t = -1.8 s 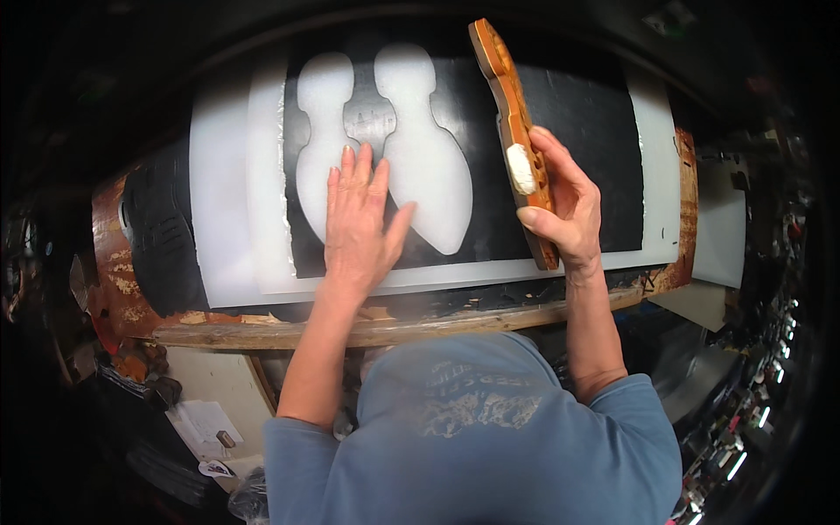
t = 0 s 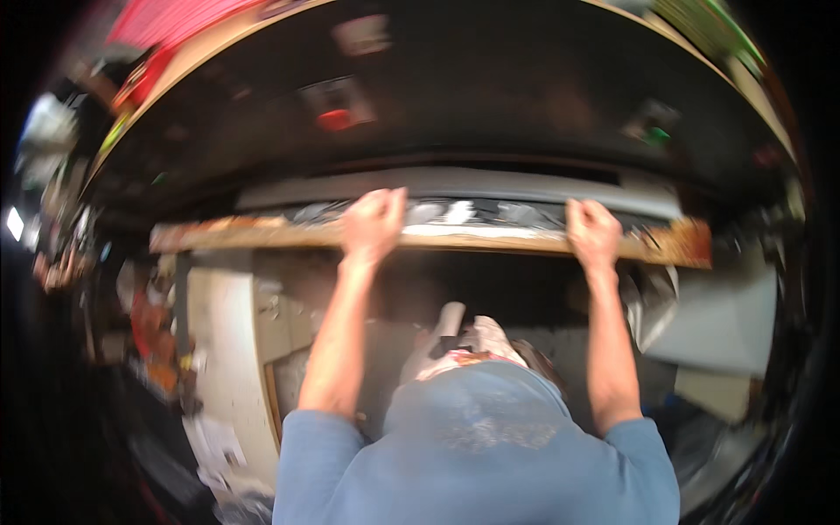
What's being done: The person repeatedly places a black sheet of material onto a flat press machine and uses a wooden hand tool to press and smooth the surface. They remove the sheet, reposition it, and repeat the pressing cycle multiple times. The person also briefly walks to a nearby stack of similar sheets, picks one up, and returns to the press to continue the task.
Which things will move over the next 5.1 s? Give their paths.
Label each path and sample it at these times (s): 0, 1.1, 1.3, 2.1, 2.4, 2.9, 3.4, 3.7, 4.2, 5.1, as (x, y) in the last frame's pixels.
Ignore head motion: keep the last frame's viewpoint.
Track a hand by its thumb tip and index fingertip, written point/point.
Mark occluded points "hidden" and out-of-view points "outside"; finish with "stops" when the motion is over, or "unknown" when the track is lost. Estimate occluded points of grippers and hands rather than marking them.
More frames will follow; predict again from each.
orange sole-shaped cutting die: hidden (505, 90) (488, 64) (480, 86) (505, 121) (516, 125) (518, 120) (524, 117) (529, 120) (531, 123)
black slotted sole piece: hidden hidden hidden hidden hidden (488, 93) (328, 113) (210, 169) (208, 156) hidden
white cutting board: (459, 185) (396, 164) (380, 168) (446, 244) stops
left hand: (400, 189)/(389, 207) (416, 185)/(408, 202) (411, 191)/(405, 210) (423, 133)/(421, 103) (496, 175)/(453, 116) (471, 171)/(475, 165) (277, 187)/(286, 177) (197, 219)/(191, 219) (386, 157)/(365, 127) (363, 159)/(363, 138)
right hand: (574, 204)/(580, 220) (524, 98)/(535, 78) (472, 86)/(489, 45) (488, 122)/(483, 80) (509, 137)/(503, 105) (532, 121)/(512, 104) (540, 126)/(522, 109) (540, 124)/(522, 108) (543, 130)/(529, 103) (523, 143)/(541, 101)

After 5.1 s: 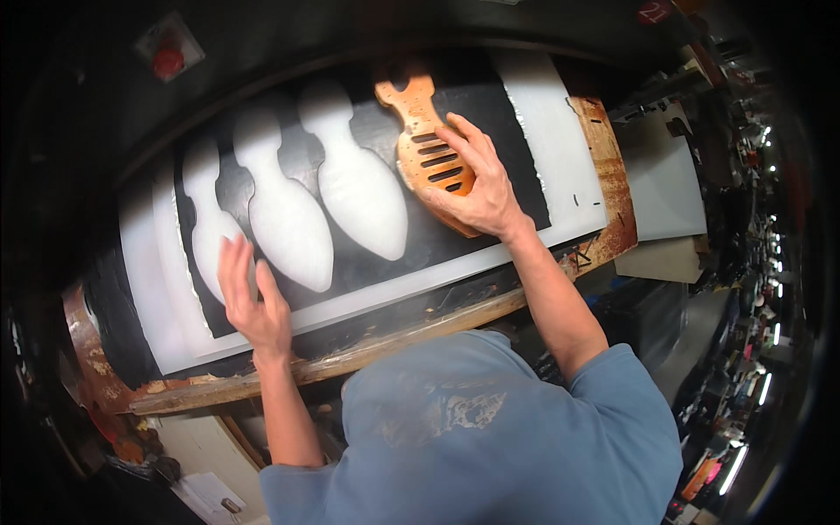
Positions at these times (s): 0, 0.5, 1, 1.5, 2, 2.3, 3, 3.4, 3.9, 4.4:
orange sole-shaped cutting die: (428, 147) (421, 168) (421, 168) (421, 169) (421, 169) (421, 169) (459, 133) (476, 134) (521, 141) (577, 137)
black slotted sole piece: hidden hidden hidden hidden hidden hidden hidden (474, 145) (384, 139) (350, 155)
black sheet with sole cutouts: (354, 184) (351, 190) (367, 206) (387, 227) (364, 219) (358, 198) (357, 185) stops
white cutting board: (374, 294) (369, 270) (408, 237) (394, 228) (383, 244) (379, 265) (387, 296) stops
left hand: (260, 267)/(251, 246) (378, 313)/(378, 320) (356, 293)/(351, 306) (354, 290)/(344, 312) (370, 299)/(360, 318) (400, 290)/(388, 309) (407, 172)/(389, 140) (508, 219)/(488, 161) (330, 195)/(347, 206) (308, 214)/(321, 209)
right hand: (426, 193)/(441, 134) (459, 188)/(467, 152) (542, 221)/(539, 222) (508, 260)/(509, 264) (511, 258)/(511, 258) (475, 209)/(491, 165) (502, 181)/(471, 130) (510, 164)/(477, 132) (582, 174)/(534, 138) (623, 153)/(588, 122)

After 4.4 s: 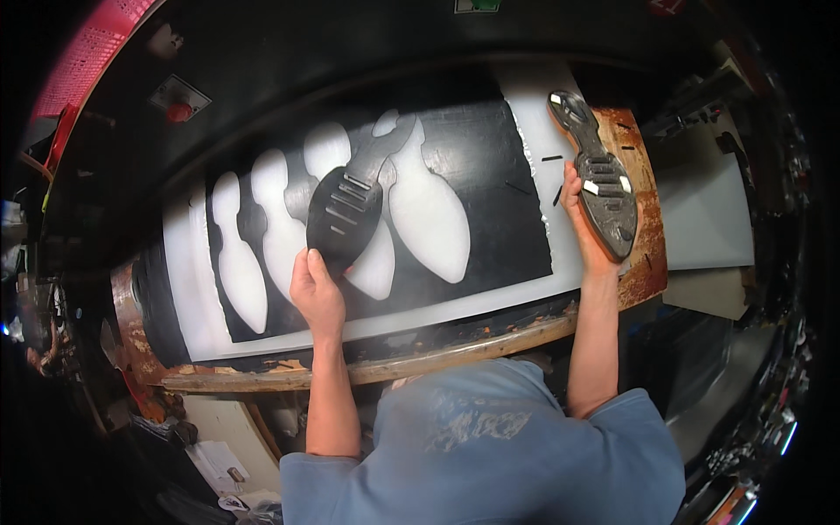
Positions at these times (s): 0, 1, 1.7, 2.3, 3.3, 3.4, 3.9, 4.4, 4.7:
orange sole-shaped cutting die: (597, 175) (562, 181) (658, 179) (592, 178) (548, 169) (524, 174) (519, 184) (564, 189) (591, 187)
black slotted sole piece: (353, 194) (355, 193) (352, 197) (357, 199) (351, 196) (317, 202) (155, 292) hidden hidden
left hand: (311, 251)/(326, 244) (310, 253)/(322, 250) (310, 254)/(322, 245) (317, 255)/(326, 245) (332, 239)/(330, 223) (294, 246)/(290, 231) (160, 317)/(148, 326) (518, 183)/(497, 141) (552, 345)/(558, 319)
right hand: (647, 198)/(610, 157) (574, 175)/(601, 149) (702, 234)/(668, 161) (578, 197)/(599, 167) (542, 230)/(563, 186) (525, 234)/(542, 186) (514, 262)/(535, 194) (568, 245)/(575, 187) (588, 240)/(597, 186)

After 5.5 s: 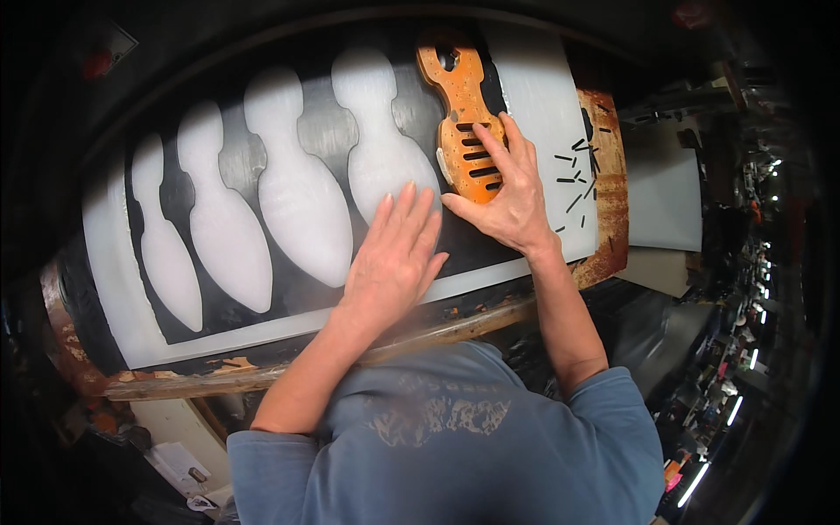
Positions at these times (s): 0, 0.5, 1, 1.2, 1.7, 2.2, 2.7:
orange sole-shaped cutting die: (465, 125) (475, 142) (475, 168) (482, 178) stops
black sheet with sole cutouts: (322, 177) (322, 177) (323, 189) (318, 206) (326, 238) (340, 257) (346, 240)
white cutting board: (344, 315) (344, 315) (354, 275) (351, 267) (350, 256) (356, 243) (363, 264)
left hand: (437, 258)/(434, 215) (442, 250)/(445, 223) (398, 322)/(392, 330) (392, 319)/(387, 329) (388, 306)/(374, 318) (395, 302)/(376, 315) (406, 313)/(392, 326)
right hand: (454, 198)/(480, 129) (468, 206)/(505, 162) (465, 199)/(504, 154) (549, 182)/(559, 169) (495, 266)/(497, 267) (492, 257)/(498, 258) (522, 251)/(522, 251)

